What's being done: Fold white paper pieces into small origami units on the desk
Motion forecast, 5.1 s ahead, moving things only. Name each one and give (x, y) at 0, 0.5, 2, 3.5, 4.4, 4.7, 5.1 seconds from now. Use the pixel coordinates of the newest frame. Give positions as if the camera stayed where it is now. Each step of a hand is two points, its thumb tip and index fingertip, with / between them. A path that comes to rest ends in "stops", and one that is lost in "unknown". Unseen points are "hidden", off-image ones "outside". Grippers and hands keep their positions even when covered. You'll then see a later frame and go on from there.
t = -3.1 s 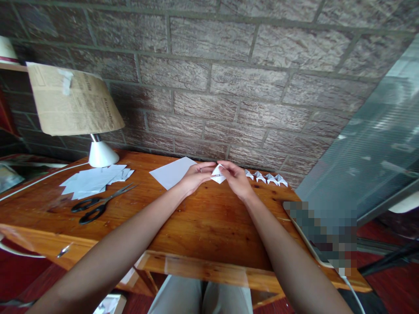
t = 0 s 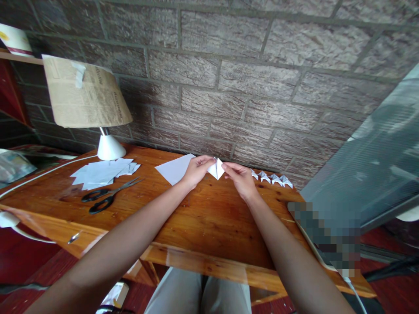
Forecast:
left hand: (217, 160)/(217, 161) (216, 160)/(217, 161) (220, 163)/(219, 160) (223, 166)/(220, 165) (218, 161)/(216, 159) stops
right hand: (223, 166)/(221, 164) (223, 165)/(220, 163) (222, 166)/(222, 161) (228, 162)/(226, 164) (218, 170)/(214, 173) (217, 172)/(213, 174) (214, 176)/(212, 176)

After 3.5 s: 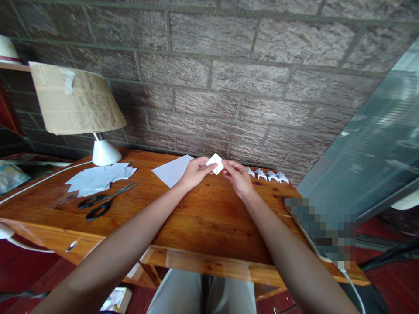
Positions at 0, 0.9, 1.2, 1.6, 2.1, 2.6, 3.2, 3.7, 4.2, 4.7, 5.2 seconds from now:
left hand: (218, 166)/(216, 165) (213, 161)/(211, 159) (213, 161)/(211, 159) (212, 161)/(210, 158) (214, 163)/(212, 158) (215, 168)/(210, 160) (217, 169)/(211, 162) (215, 167)/(211, 160) (216, 166)/(211, 159) stops
right hand: (223, 162)/(221, 164) (213, 170)/(210, 173) (212, 172)/(209, 174) (210, 177)/(208, 176) (214, 168)/(211, 173) (215, 172)/(215, 176) stops

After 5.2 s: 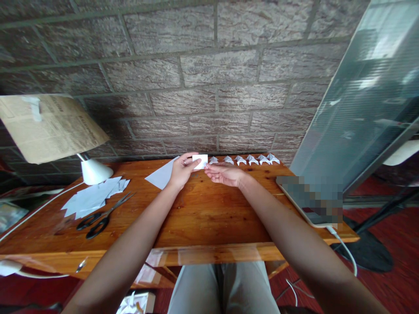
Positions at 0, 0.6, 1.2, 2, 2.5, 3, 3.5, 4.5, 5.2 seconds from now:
left hand: (202, 160)/(198, 153) (201, 159)/(198, 153) (201, 159)/(198, 153) (200, 159)/(197, 152) (199, 158)/(197, 154) (200, 157)/(198, 157) (196, 155)/(197, 157) (207, 164)/(208, 164) (205, 161)/(207, 164)

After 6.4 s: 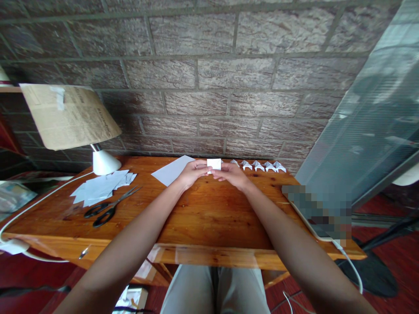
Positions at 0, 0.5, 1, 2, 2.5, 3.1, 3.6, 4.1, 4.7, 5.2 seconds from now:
left hand: (213, 168)/(212, 164) (212, 169)/(211, 163) (213, 166)/(210, 160) (208, 160)/(206, 156) (207, 157)/(207, 158) (212, 164)/(210, 162) (211, 161)/(209, 161) (212, 162)/(211, 159) (215, 166)/(213, 162) (213, 166)/(213, 162)
right hand: (211, 172)/(211, 170) (211, 172)/(210, 169) (216, 161)/(217, 164) (213, 166)/(213, 167) (211, 168)/(210, 170) (211, 166)/(211, 171) (210, 164)/(210, 171) (213, 161)/(212, 167) (217, 159)/(217, 160) (216, 160)/(217, 161)

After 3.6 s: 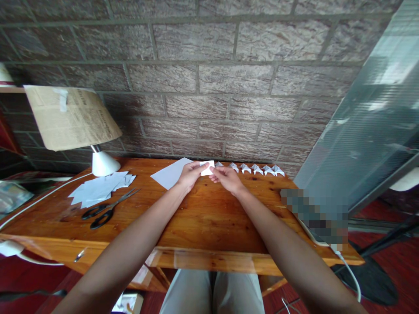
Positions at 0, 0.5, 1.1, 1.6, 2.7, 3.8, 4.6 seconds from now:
left hand: (211, 164)/(209, 164) (212, 165)/(211, 163) (214, 169)/(213, 165) (213, 170)/(213, 166) (213, 168)/(212, 162) (207, 160)/(207, 162) (213, 172)/(213, 167)
right hand: (210, 167)/(210, 174) (213, 164)/(211, 171) (217, 162)/(216, 163) (216, 164)/(217, 164) (215, 165)/(214, 166) (213, 166)/(213, 173) (218, 167)/(216, 164)

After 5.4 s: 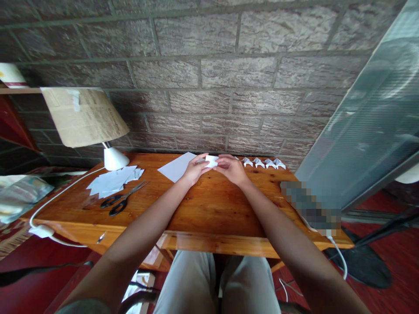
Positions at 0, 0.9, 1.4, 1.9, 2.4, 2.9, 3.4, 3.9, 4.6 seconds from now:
right hand: (213, 169)/(215, 164) (216, 163)/(215, 155) (217, 160)/(217, 160) (214, 163)/(215, 161) (211, 166)/(208, 166) (210, 166)/(209, 164) (213, 164)/(212, 160) (212, 166)/(212, 161) (211, 166)/(212, 164)

